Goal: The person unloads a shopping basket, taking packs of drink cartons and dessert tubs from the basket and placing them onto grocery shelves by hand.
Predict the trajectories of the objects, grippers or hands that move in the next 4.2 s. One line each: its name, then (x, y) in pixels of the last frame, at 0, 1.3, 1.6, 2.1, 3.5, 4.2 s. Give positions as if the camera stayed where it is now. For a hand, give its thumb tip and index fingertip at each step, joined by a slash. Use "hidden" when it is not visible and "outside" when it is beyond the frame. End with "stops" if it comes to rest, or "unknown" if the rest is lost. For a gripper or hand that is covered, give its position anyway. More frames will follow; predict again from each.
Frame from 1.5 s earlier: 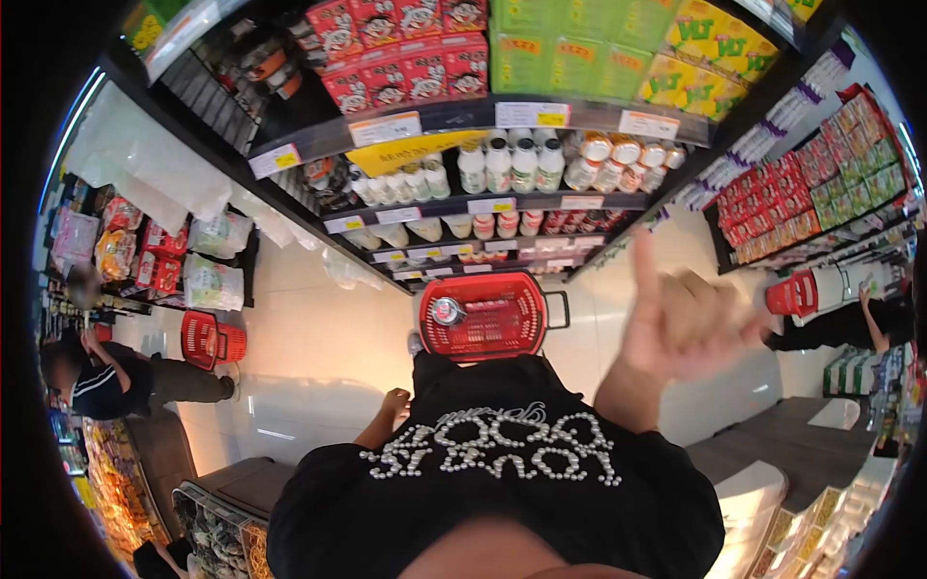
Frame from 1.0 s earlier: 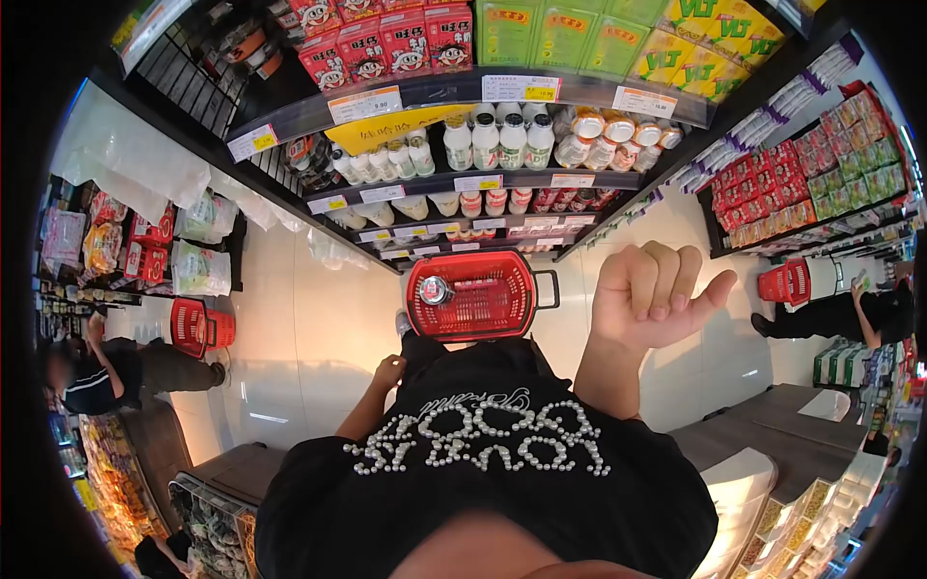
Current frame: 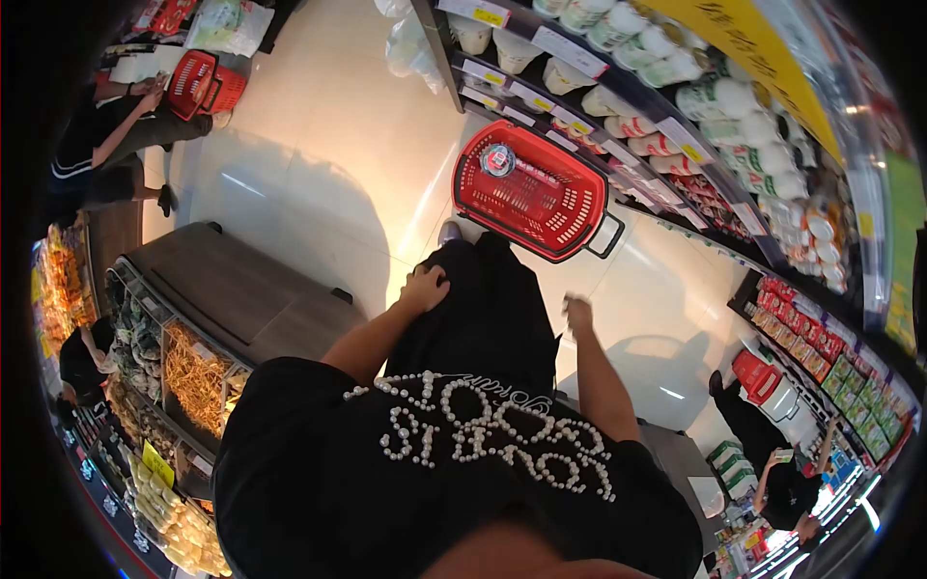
red four-pack of drink cartons: (537, 174) (534, 184) (538, 238) (530, 315) (536, 229) (682, 213)
left hand: (447, 286)/(442, 275) (437, 292)/(438, 289) (438, 295)/(434, 288) (530, 198)/(565, 224) (623, 181)/(622, 260) (720, 183)/(710, 109)
right hand: (566, 298)/(561, 305) (530, 187)/(541, 182) (545, 234)/(554, 213) (566, 300)/(524, 297) (691, 363)/(663, 292) (675, 229)/(632, 237)

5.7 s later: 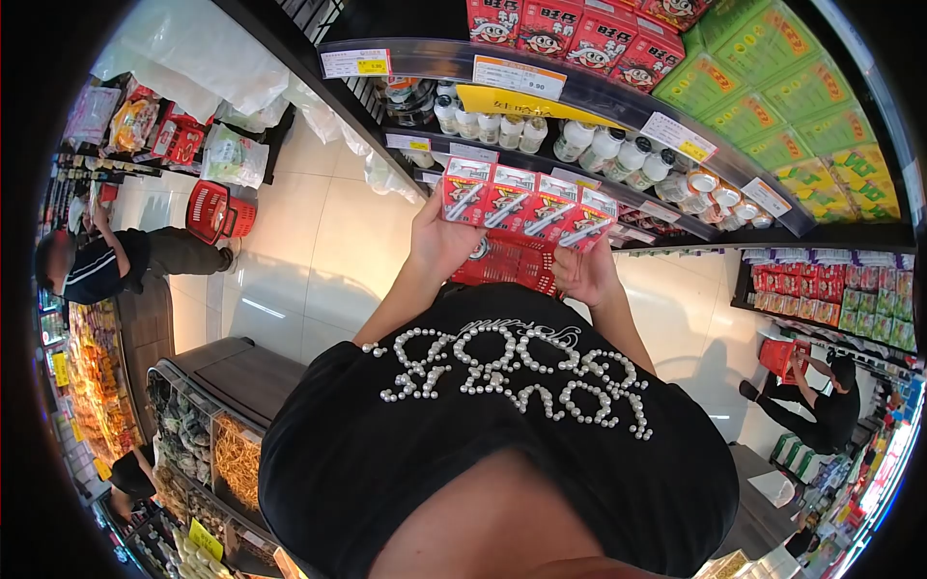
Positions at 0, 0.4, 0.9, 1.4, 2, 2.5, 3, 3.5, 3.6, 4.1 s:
red four-pack of drink cartons: (527, 206) (528, 205) (537, 228) (532, 222) (537, 222) (539, 222) (538, 228) (538, 229) (539, 229) (528, 225)
left hand: (440, 182)/(468, 165) (440, 189)/(471, 172) (450, 195)/(480, 168) (436, 194)/(488, 195) (448, 190)/(497, 186) (456, 206)/(503, 185) (449, 222)/(505, 194) (455, 209)/(504, 200) (455, 205)/(502, 201) (486, 223)/(484, 188)
right hand: (601, 216)/(562, 233) (606, 221)/(564, 235) (611, 227)/(572, 218) (615, 234)/(578, 214) (621, 233)/(572, 210) (617, 222)/(574, 202) (615, 244)/(575, 205) (619, 229)/(572, 207) (617, 227)/(571, 209) (592, 231)/(578, 215)

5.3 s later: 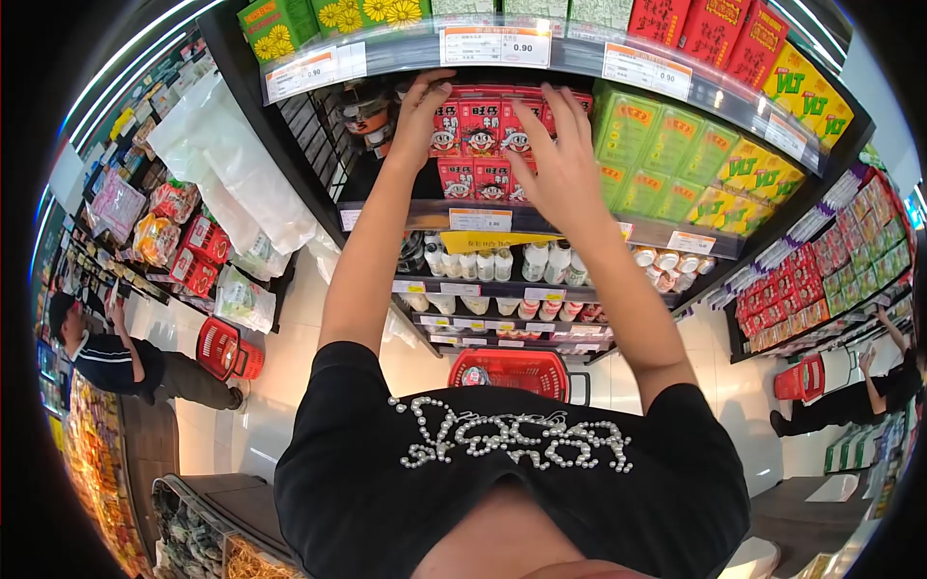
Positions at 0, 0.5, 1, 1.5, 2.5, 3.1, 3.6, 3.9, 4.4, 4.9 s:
left hand: (447, 83)/(453, 74) (449, 93)/(459, 78) (445, 96)/(454, 87) (532, 203)/(544, 189) (440, 111)/(449, 101) (437, 133)/(438, 112) (432, 424)/(429, 425) (410, 391)/(416, 394) (436, 218)/(424, 191) (460, 122)/(434, 87)
right hand: (520, 146)/(522, 103) (487, 132)/(505, 77) (488, 134)/(504, 79) (491, 131)/(504, 81) (491, 136)/(506, 77) (506, 141)/(518, 68) (579, 442)/(585, 449) (603, 415)/(597, 420) (521, 316)/(519, 314) (562, 358)/(558, 359)

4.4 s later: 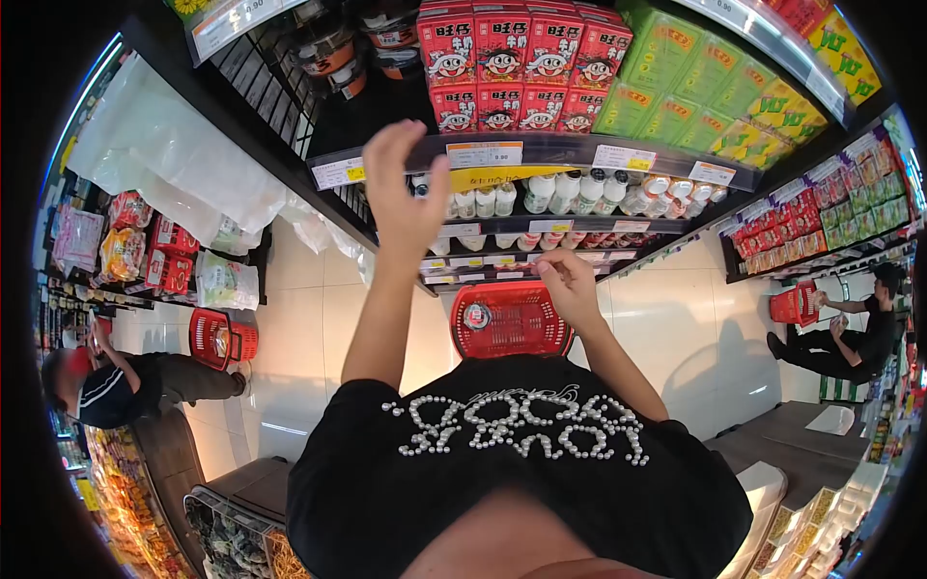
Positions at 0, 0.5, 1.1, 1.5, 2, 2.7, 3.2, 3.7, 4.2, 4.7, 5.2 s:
red four-pack of drink cartons: (524, 48) (523, 45) (527, 77) (527, 77) (527, 77) (527, 77) (527, 77) hidden hidden hidden hidden
black dessert tub with red label and clear lid: (475, 317) (475, 317) (475, 317) (475, 317) (475, 317) (475, 321) (460, 385) (463, 329) (482, 315) (484, 335) (483, 323)
left hand: (439, 161)/(421, 129) (460, 39)/outside (451, 268)/(451, 265) (452, 421)/(453, 424) (497, 423)/(486, 419) (481, 431)/(475, 429) (436, 367)/(447, 356) (437, 333)/(434, 315) (481, 356)/(452, 297) (450, 361)/(461, 306) (482, 365)/(452, 301)
right hand: (543, 262)/(540, 259) (578, 295)/(574, 296) (592, 388)/(591, 389) (581, 349)/(580, 352) (493, 326)/(493, 314) (469, 334)/(470, 310) (459, 377)/(449, 363) (482, 323)/(477, 303) (504, 323)/(511, 288) (499, 368)/(508, 318) (484, 365)/(503, 292)

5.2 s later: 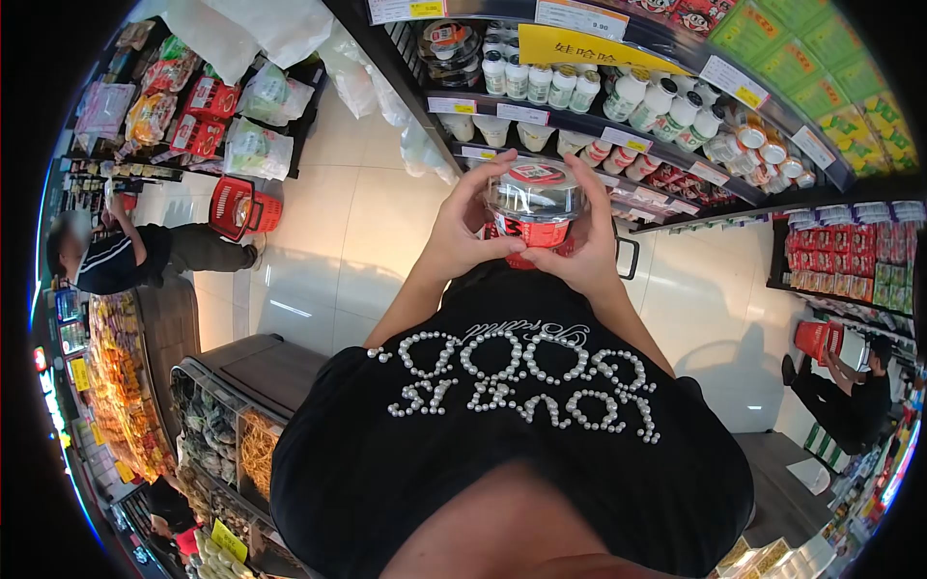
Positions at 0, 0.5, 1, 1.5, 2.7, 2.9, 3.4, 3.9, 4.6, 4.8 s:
black dessert tub with red label and clear lid: (535, 204) (552, 202) (552, 185) stops
left hand: (523, 251)/(506, 160) (525, 249)/(516, 155) (531, 219)/(519, 138) (526, 213)/(511, 137) (518, 213)/(507, 142) (518, 211)/(507, 142) (519, 213)/(506, 143) stops
right hand: (526, 253)/(573, 166) (595, 234)/(579, 153) (587, 216)/(590, 146) (574, 216)/(587, 147) (567, 219)/(592, 149) (567, 220)/(591, 150) (568, 223)/(591, 151) stops

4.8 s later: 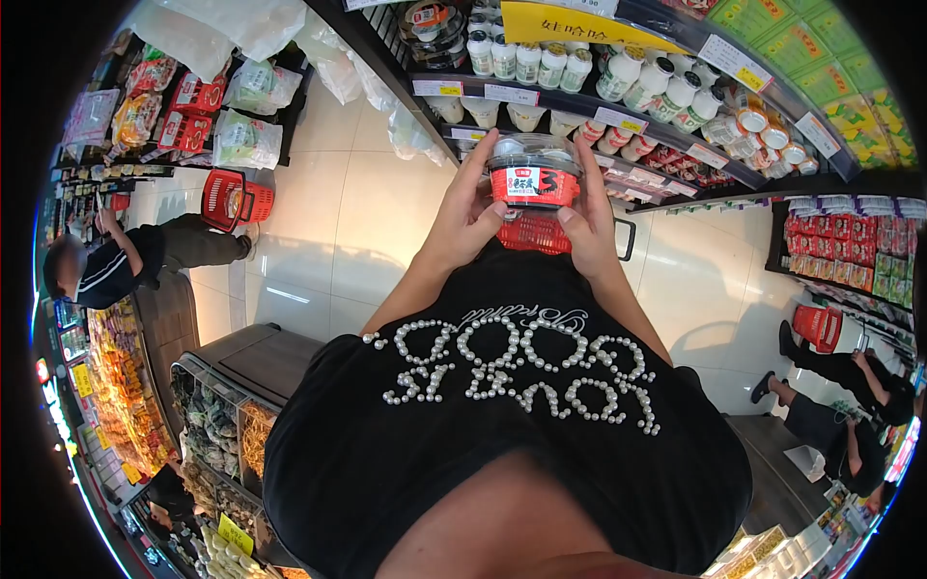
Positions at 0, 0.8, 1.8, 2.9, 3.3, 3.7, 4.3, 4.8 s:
black dessert tub with red label and clear lid: (535, 172) (514, 179) (423, 16) (426, 21) (427, 17) hidden hidden hidden
left hand: (509, 204)/(493, 133) (496, 174)/(493, 151) (444, 15)/outside (450, 38)/outside (495, 191)/(490, 174) (485, 267)/(470, 273) (461, 265)/(464, 271) (501, 202)/(490, 205)

